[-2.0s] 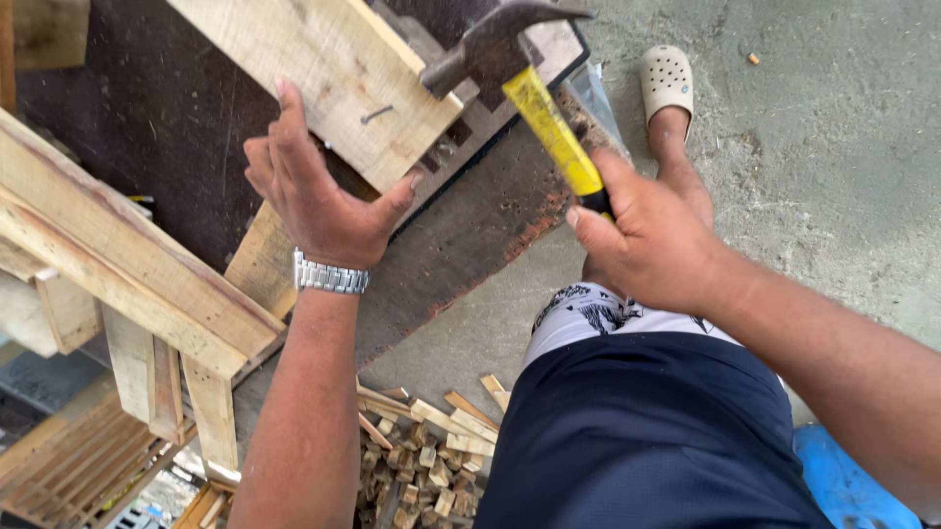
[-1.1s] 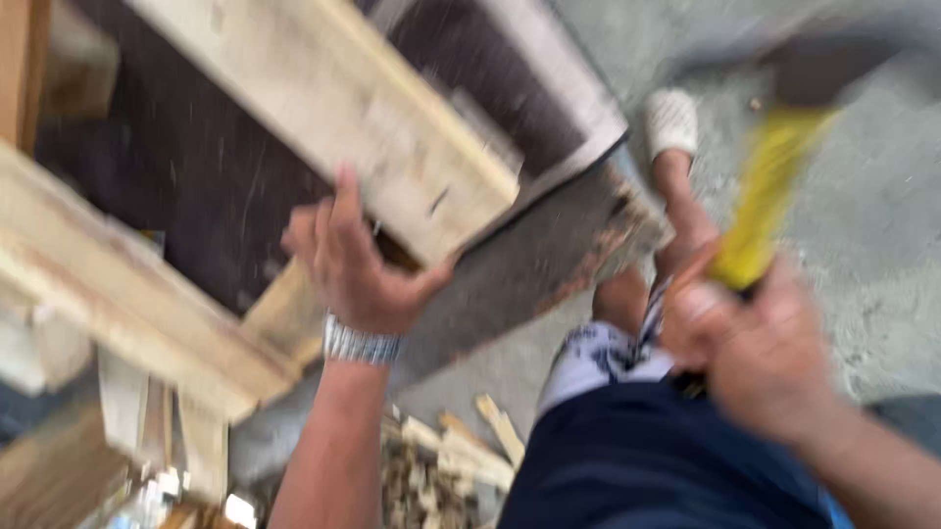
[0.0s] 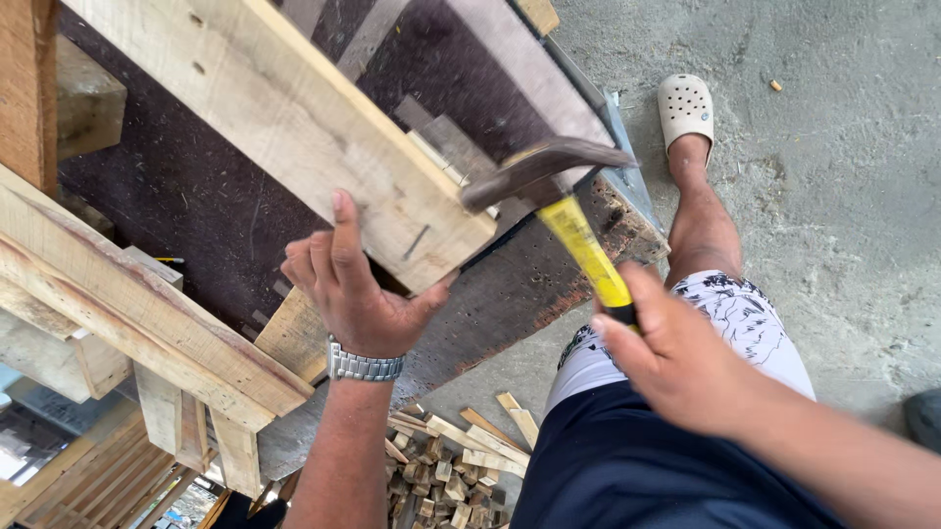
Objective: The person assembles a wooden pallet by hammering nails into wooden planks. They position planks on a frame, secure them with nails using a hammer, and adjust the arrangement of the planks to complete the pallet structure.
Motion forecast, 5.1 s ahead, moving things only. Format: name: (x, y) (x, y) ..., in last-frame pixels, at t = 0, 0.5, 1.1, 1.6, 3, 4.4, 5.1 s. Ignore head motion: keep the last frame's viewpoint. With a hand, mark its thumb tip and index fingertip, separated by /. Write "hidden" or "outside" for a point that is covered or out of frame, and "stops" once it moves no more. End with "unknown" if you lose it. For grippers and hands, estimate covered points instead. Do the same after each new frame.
claw hammer with yellow handle: (573, 235) (519, 79) (496, 126) (583, 137) (527, 182) (537, 132) (607, 182)
pale wide wooden plank: (287, 118) (301, 116) (365, 172) (400, 200) (429, 192) (296, 96) (296, 96)
steel nail: (416, 241) (416, 241) (416, 241) (416, 241) (416, 241) hidden (411, 212)
left hand: (455, 288)/(343, 200) (459, 278)/(341, 193) (462, 270)/(340, 197) (465, 264)/(344, 201) (383, 185)/(286, 144) (329, 297)/(325, 278) (418, 225)/(417, 216)
right hand: (620, 307)/(627, 301) (581, 172)/(601, 150) (573, 196)/(578, 171) (600, 197)/(611, 175) (584, 230)/(600, 206) (595, 203)/(621, 187) (630, 264)/(631, 273)

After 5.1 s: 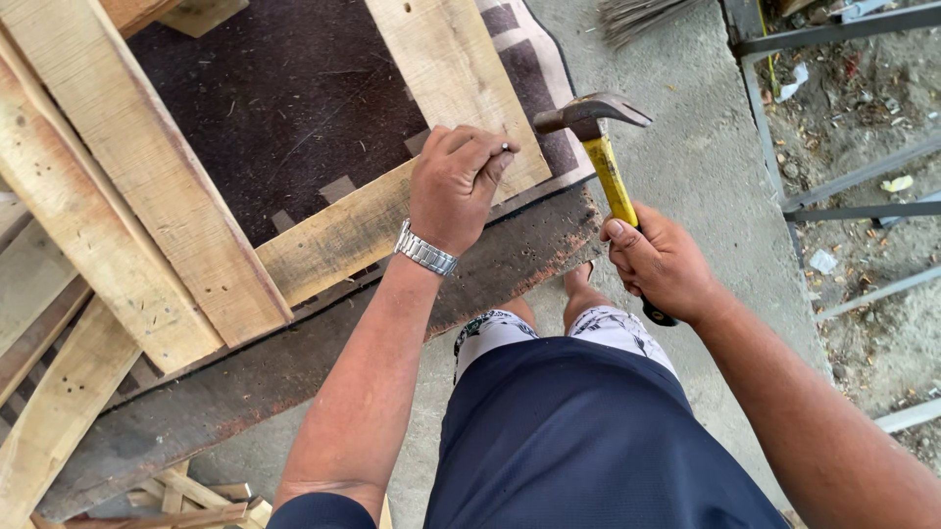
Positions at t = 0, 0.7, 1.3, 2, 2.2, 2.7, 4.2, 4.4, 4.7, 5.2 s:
claw hammer with yellow handle: (607, 173) (626, 197) (600, 212) (713, 158) (928, 268) (592, 192) (543, 104) (532, 126) (524, 138) (537, 151)
pale wide wooden plank: (448, 62) (448, 62) (448, 62) (434, 12) (432, 3) (430, 6) (454, 110) (456, 127) (432, 150) (418, 166)
steel nail: (506, 147) (516, 157) (514, 156) (513, 161) stops
left hand: (512, 154)/(512, 149) (516, 159)/(518, 151) (514, 159)/(516, 151) (464, 18)/(405, 45) (465, 16)/(404, 45) (467, 21)/(407, 49) (438, 72)/(387, 79) (421, 72)/(383, 82) (366, 73)/(347, 62) (358, 87)/(349, 100)
right hand: (613, 224)/(606, 238) (640, 264)/(649, 240) (620, 265)/(628, 260) (694, 258)/(694, 250) (757, 264)/(745, 241) (629, 256)/(639, 254) (578, 167)/(577, 160) (568, 175)/(570, 169) (565, 194)/(563, 174) (562, 191)/(555, 163)

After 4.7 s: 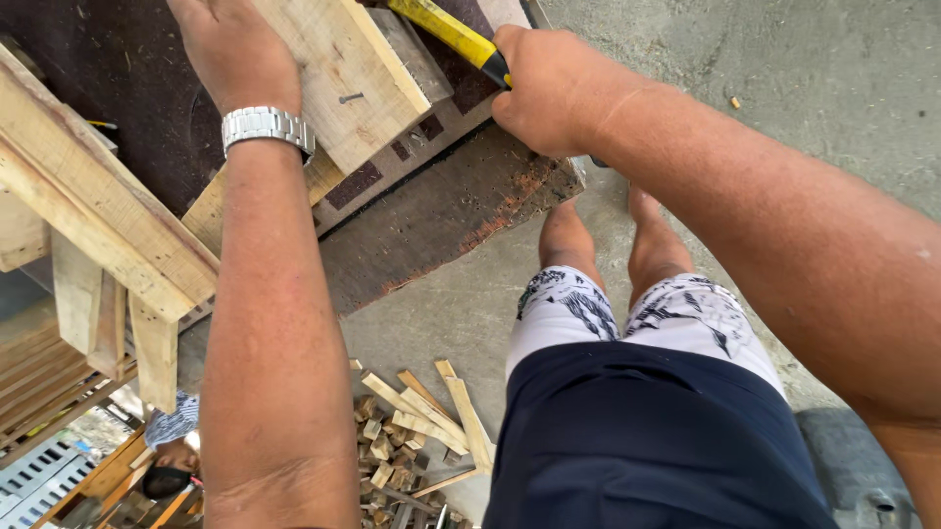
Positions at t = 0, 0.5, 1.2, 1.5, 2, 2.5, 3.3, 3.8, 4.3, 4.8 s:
claw hammer with yellow handle: (441, 25) (467, 40) (439, 26) (434, 24) (436, 24) (556, 76) (517, 146) (513, 158) (538, 129) (517, 96)
pale wide wooden plank: (341, 62) (338, 83) (313, 63) (310, 60) (297, 42) (301, 44) (326, 61) (325, 59) (345, 48) outside
left hand: outside outside/(232, 10) outside/(224, 7) outside outside/(224, 14) outside/(231, 11) outside outside outside outside
right hand: (512, 104)/(516, 68) (509, 98)/(505, 52) (515, 92)/(513, 58) (510, 96)/(511, 64) (496, 103)/(513, 75) (560, 196)/(570, 196) (536, 227)/(546, 227) (534, 243)/(544, 237) (579, 237)/(585, 215) (568, 206)/(595, 190)

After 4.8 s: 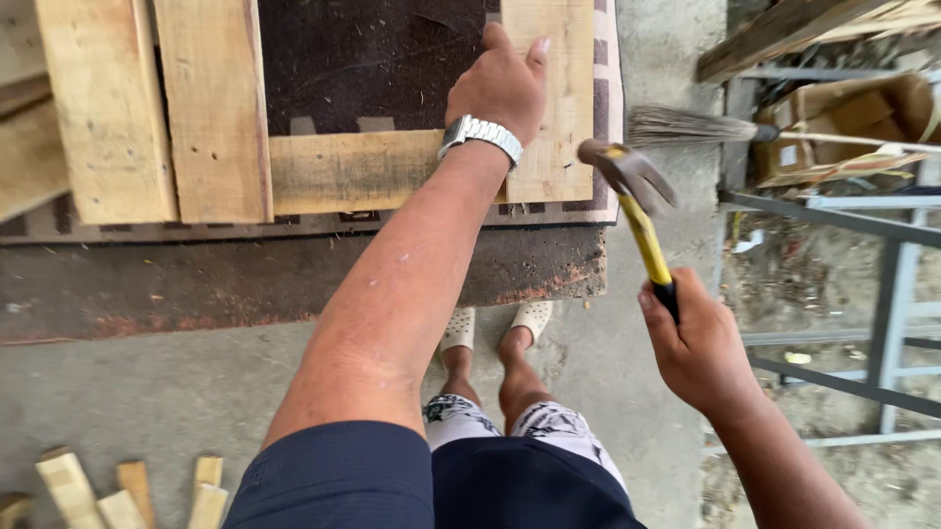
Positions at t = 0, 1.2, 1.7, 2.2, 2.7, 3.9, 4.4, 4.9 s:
claw hammer with yellow handle: (641, 229) (922, 383) (614, 228) (674, 345) (709, 214) (644, 196) (642, 199) (622, 200)
pale wide wooden plank: (556, 66) (549, 26) (553, 41) outside stops
left hand: (540, 40)/(499, 47) (545, 41)/(507, 45) (542, 46)/(502, 45) (511, 44)/(483, 48) (436, 238)/(429, 216) (535, 167)/(530, 159) (532, 165)/(528, 154) (535, 169)/(534, 159)
right hand: (647, 297)/(655, 296) (825, 342)/(769, 315) (619, 287)/(634, 294) (679, 395)/(685, 410) (721, 266)/(727, 284) (677, 254)/(674, 244) (665, 247)/(673, 235) (661, 247)/(676, 246)

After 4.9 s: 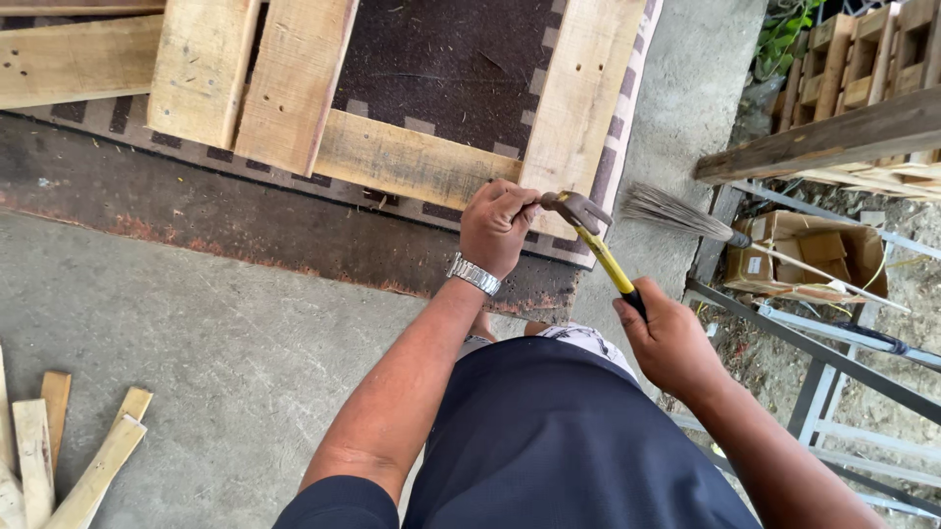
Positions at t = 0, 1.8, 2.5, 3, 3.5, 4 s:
claw hammer with yellow handle: (600, 253) (593, 250) (938, 338) (594, 247) (629, 291) (629, 285)
left hand: (537, 207)/(539, 198) (464, 132)/(451, 141) (464, 133)/(453, 144) (460, 134)/(448, 134) (479, 184)/(484, 160) (516, 166)/(530, 174)
right hand: (620, 300)/(633, 303) (653, 288)/(659, 308) (738, 308)/(706, 321) (614, 289)/(625, 303) (635, 343)/(646, 357) (641, 336)/(647, 350)

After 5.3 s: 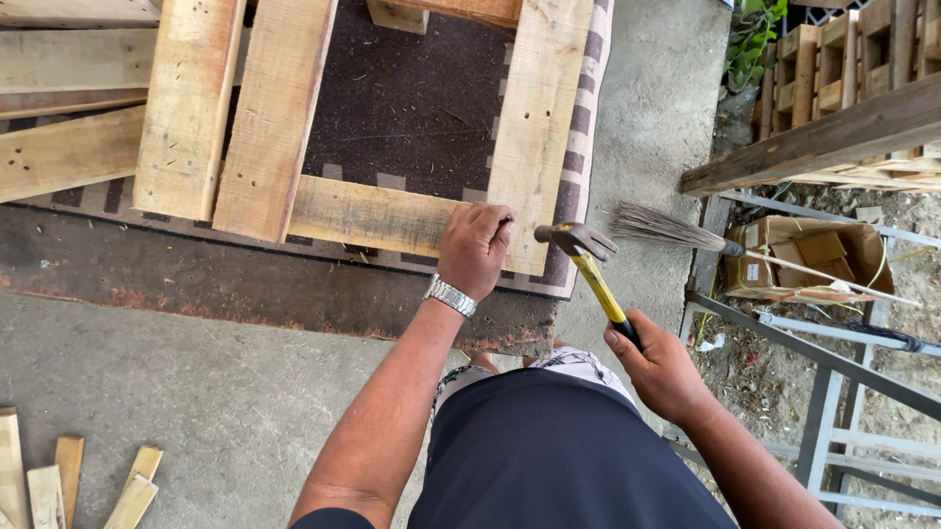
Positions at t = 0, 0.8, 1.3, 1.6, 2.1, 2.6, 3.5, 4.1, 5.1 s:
claw hammer with yellow handle: (595, 281) (578, 271) (580, 268) (662, 279) (735, 315) (579, 265) (580, 269) (575, 271) (698, 246)
left hand: (510, 222)/(509, 212) (517, 227)/(520, 214) (519, 232)/(518, 222) (459, 185)/(459, 172) (441, 181)/(428, 192) (437, 178)/(426, 161) (419, 184)/(418, 173) (417, 187)/(416, 169) (536, 32)/(537, 24)
right hand: (608, 332)/(612, 341) (597, 318)/(608, 310) (604, 320)/(618, 322) (627, 323)/(633, 318) (642, 331)/(643, 342) (613, 310)/(623, 320) (603, 311)/(613, 319) (593, 319)/(612, 321) (731, 282)/(739, 282)

